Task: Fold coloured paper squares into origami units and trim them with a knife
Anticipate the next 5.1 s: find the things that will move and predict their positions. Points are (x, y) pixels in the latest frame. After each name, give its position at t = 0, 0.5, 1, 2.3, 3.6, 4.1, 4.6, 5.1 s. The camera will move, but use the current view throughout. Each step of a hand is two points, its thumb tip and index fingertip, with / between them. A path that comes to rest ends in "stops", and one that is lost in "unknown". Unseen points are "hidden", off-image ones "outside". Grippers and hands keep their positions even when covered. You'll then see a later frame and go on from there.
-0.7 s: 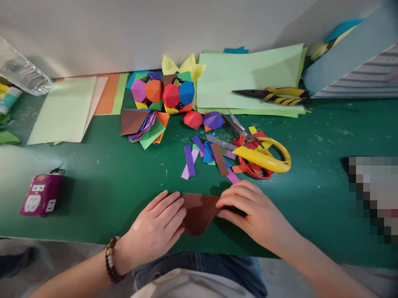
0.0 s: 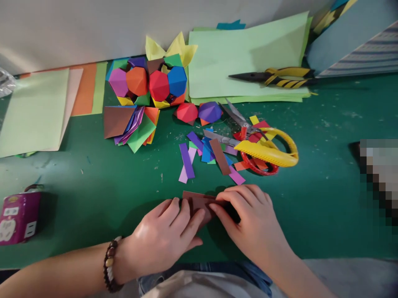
left hand: (199, 242)/(201, 210) (195, 227)/(200, 207) (194, 228)/(199, 207) (191, 223)/(198, 205) (191, 221)/(196, 205) (192, 221)/(196, 205) stops
right hand: (214, 202)/(218, 203) (213, 196)/(218, 203) (213, 194)/(218, 202) (228, 226)/(216, 220) (237, 200)/(232, 200) (239, 196)/(236, 199) (225, 207)/(225, 213) (214, 219)/(208, 220)

